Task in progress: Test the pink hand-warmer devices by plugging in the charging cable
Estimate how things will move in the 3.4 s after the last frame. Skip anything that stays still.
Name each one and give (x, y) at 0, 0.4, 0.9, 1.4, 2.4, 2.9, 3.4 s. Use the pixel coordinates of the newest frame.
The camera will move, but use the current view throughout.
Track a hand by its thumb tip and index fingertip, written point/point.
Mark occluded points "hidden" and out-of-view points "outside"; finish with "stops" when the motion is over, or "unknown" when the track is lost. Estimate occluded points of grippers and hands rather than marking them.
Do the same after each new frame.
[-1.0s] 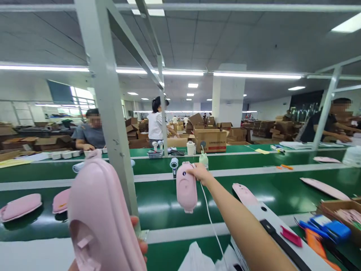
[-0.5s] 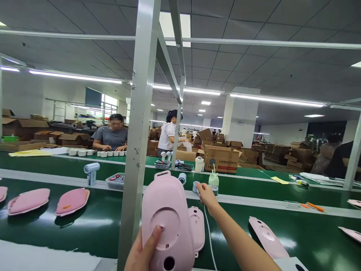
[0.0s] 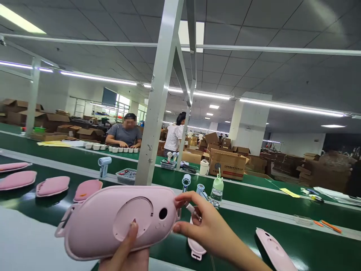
pink hand-warmer device: (121, 221) (137, 216) (144, 207) (189, 232) (162, 225) (161, 228) (155, 224)
white charging cable: (193, 212) (197, 244) (203, 255) (198, 246) (189, 230) (184, 242) (211, 252)
left hand: (141, 219)/(113, 200) (119, 207)/(122, 196) (134, 208)/(112, 198) (182, 246)/(185, 213) (158, 224)/(155, 203) (159, 227)/(152, 201) (156, 224)/(144, 200)
right hand: (172, 226)/(176, 202) (181, 204)/(179, 208) (182, 204)/(185, 199) (202, 181)/(198, 188) (186, 239)/(178, 206) (180, 241)/(181, 184) (186, 228)/(189, 239)

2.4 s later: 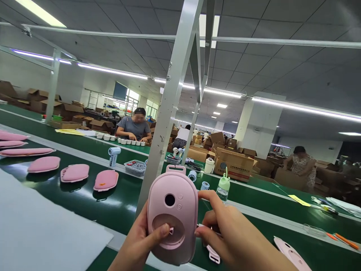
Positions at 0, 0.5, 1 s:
pink hand-warmer device: (173, 217) (172, 219) (166, 215)
white charging cable: (200, 226) (196, 237) (225, 251)
left hand: (171, 216)/(164, 194) (172, 219)/(162, 193) (168, 215)/(154, 191)
right hand: (197, 234)/(189, 200) (193, 236)/(193, 178) (198, 223)/(200, 234)

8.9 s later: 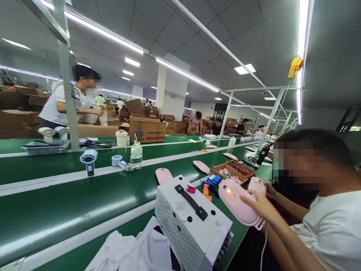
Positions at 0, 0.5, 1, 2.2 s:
pink hand-warmer device: hidden outside (10, 243) (59, 219)

